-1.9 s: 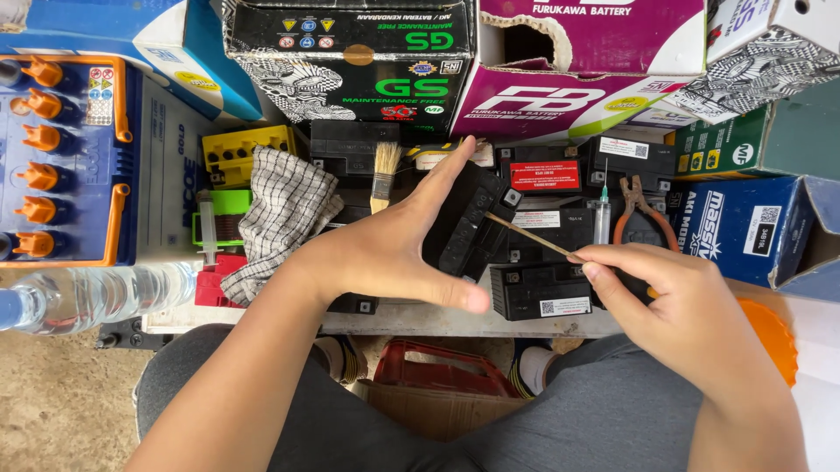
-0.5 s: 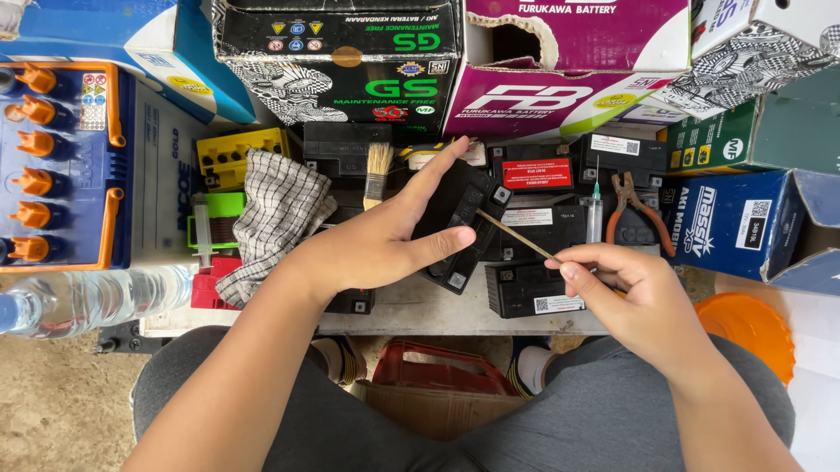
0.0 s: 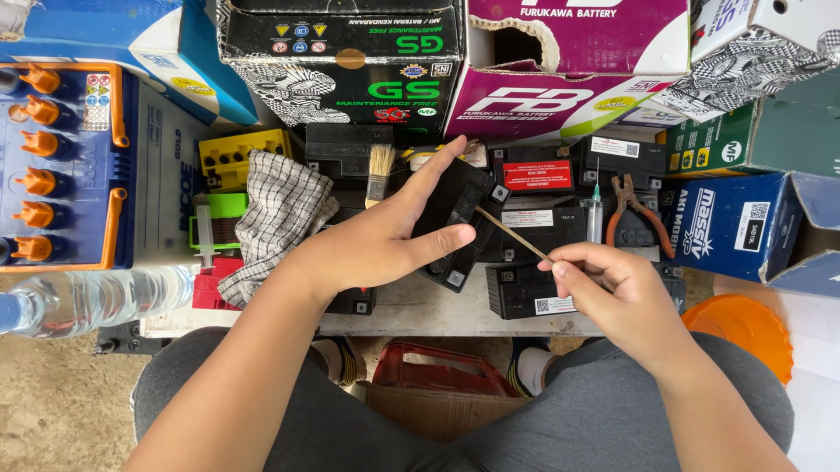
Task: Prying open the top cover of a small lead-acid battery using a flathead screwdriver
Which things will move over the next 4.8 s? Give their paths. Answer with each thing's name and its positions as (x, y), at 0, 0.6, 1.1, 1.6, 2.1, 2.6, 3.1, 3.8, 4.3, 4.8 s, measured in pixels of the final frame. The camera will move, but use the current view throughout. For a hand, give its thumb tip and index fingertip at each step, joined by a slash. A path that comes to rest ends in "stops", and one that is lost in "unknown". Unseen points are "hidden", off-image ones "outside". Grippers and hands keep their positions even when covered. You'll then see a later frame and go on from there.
flathead screwdriver: (546, 257) (550, 258) (565, 245) (561, 245) (559, 249) (562, 246) (557, 254) (548, 256) stops
left hand: (468, 230)/(460, 140) (467, 234)/(460, 140) (466, 230)/(463, 140) (469, 233)/(461, 140) (469, 234)/(462, 142) (462, 206)/(464, 142) (463, 214)/(462, 142) stops
right hand: (556, 272)/(542, 271) (563, 273)/(543, 288) (593, 271)/(578, 253) (582, 264)/(564, 257) (576, 266)/(553, 267) (585, 267)/(570, 251) (576, 269)/(549, 269) (567, 269)/(541, 274) stops

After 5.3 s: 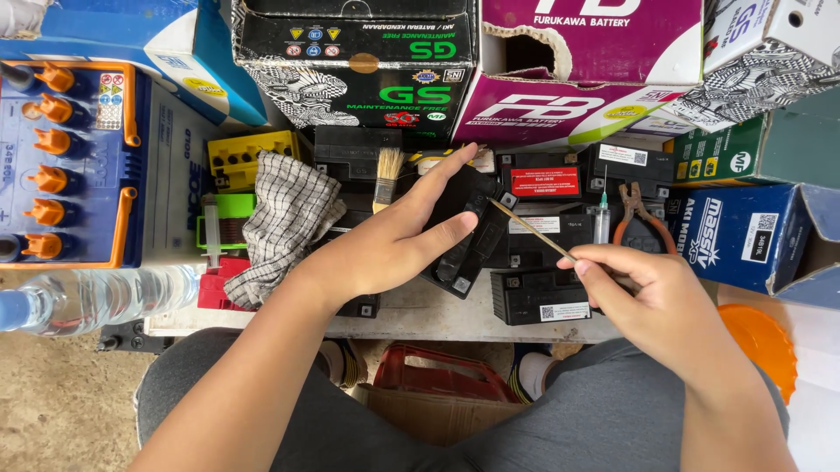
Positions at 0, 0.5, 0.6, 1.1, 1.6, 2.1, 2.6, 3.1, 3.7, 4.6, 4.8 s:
flathead screwdriver: (567, 254) (564, 244) (564, 242) (560, 248) (552, 252) (567, 250) (565, 259) (544, 272) (537, 280) stops
left hand: (472, 217)/(473, 145) (475, 210)/(478, 153) (476, 209)/(479, 152) (476, 207)/(482, 152) (476, 213)/(480, 150) (469, 202)/(479, 152) (466, 195)/(480, 152) (468, 198)/(481, 153) (479, 216)/(481, 153) (483, 222)/(481, 151) (483, 222)/(481, 152)
right hand: (581, 271)/(562, 263) (585, 265)/(570, 248) (585, 263)/(571, 243) (573, 265)/(562, 257) (559, 263)/(546, 269) (585, 270)/(568, 269) (580, 273)/(562, 280) (564, 287)/(532, 300) (547, 289)/(522, 304) (525, 291)/(514, 296) (525, 291)/(514, 295)

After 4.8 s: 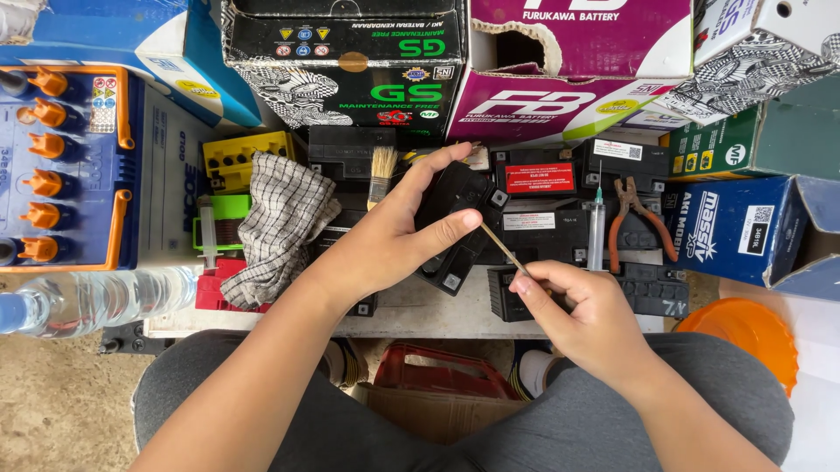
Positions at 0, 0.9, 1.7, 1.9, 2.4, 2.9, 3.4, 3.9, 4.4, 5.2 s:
flathead screwdriver: (526, 273) (526, 270) (523, 266) (523, 265) (529, 257) (522, 239) (523, 239) (527, 241) (539, 246) (550, 238)
black battery cap strip: (453, 233) (453, 233) (453, 233) (453, 233) (453, 233) (454, 221) (450, 222) (455, 215) (459, 178) (465, 167)
left hand: (472, 217)/(470, 148) (473, 214)/(470, 144) (475, 217)/(470, 145) (473, 219)/(471, 146) (468, 205)/(468, 146) (430, 192)/(456, 139) (432, 219)/(473, 175) (450, 213)/(474, 194) (467, 196)/(472, 162) (475, 186)/(453, 178)
right hand: (519, 287)/(508, 291) (522, 282)/(511, 283) (524, 281)/(511, 277) (522, 281)/(511, 275) (527, 275)/(522, 266) (524, 257)/(521, 247) (526, 259)/(521, 248) (527, 262)/(523, 252) (549, 268)/(538, 257) (555, 259)/(550, 249)

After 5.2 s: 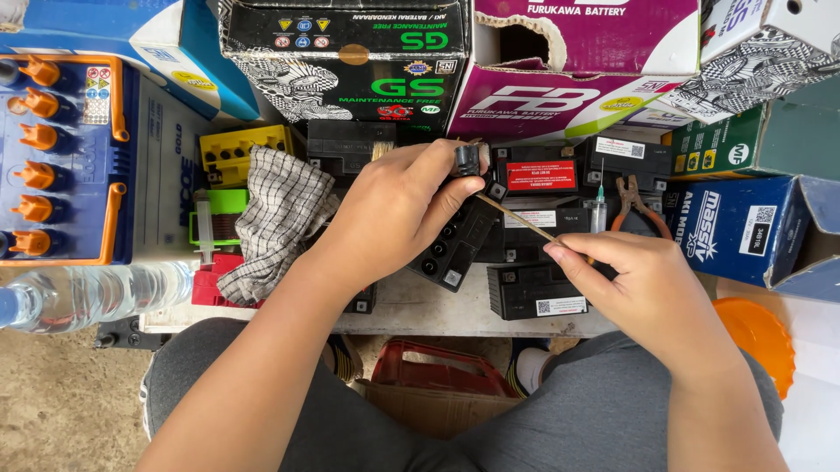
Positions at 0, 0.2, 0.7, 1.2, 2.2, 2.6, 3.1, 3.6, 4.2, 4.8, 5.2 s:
black battery cap strip: (466, 165) (468, 174) (463, 187) (466, 196) (464, 222) (473, 230) (481, 236) stops
left hand: (475, 185)/(453, 176) (476, 190)/(479, 162) (468, 202)/(480, 177) (469, 209)/(481, 180) (455, 223)/(487, 195) (498, 255)/(505, 200) (512, 261)/(512, 211) (501, 244)/(497, 228) (499, 242)/(495, 230) (495, 241)/(496, 231) (489, 239)/(497, 232)
right hand: (555, 259)/(550, 249) (558, 259)/(552, 250) (568, 257)/(555, 241) (563, 258)/(553, 243) (557, 256)/(543, 242) (556, 258)/(536, 245) (555, 259)/(536, 247) (558, 260)/(539, 251) (556, 259)/(535, 251) (546, 255)/(529, 260) (539, 253)/(534, 271)

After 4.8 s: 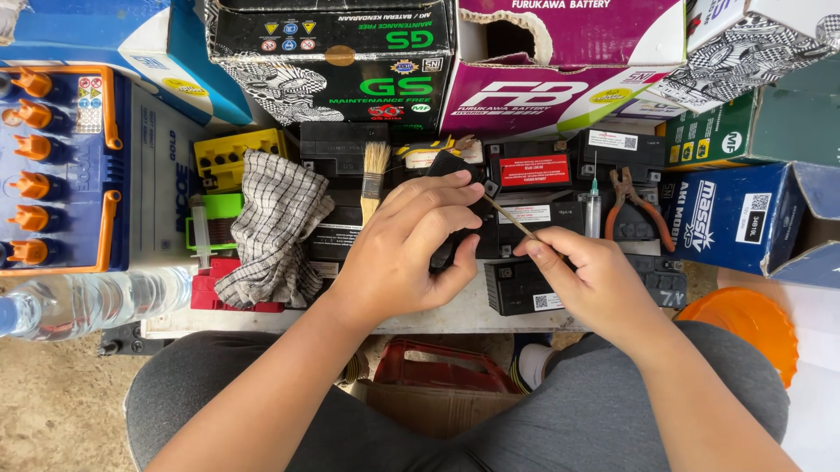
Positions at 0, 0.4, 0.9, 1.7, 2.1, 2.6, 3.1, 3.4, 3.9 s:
flathead screwdriver: (537, 239) (530, 238) (524, 237) (518, 231) (525, 234) (519, 223) (532, 212) stops
small black lead-acid battery: (451, 219) (452, 220) (451, 220) (448, 219) (440, 221) (431, 220) stops
black battery cap strip: (453, 229) (453, 232) (452, 230) (448, 225) (426, 228) (356, 166) (339, 145) (376, 166) (404, 186)
left hand: (474, 234)/(474, 224) (468, 233)/(475, 226) (468, 232)/(477, 226) (453, 235)/(477, 222) (446, 223)/(458, 205) (379, 172)/(343, 131) (352, 150)/(333, 114) (385, 168)/(352, 110) (412, 188)/(386, 139)
right hand: (531, 248)/(516, 254) (525, 247)/(522, 265) (517, 245)/(517, 263) (503, 238)/(520, 262) (503, 235)/(530, 263) (504, 229)/(537, 261) (513, 220)/(525, 244) (511, 220)/(522, 243) (510, 219)/(511, 216)

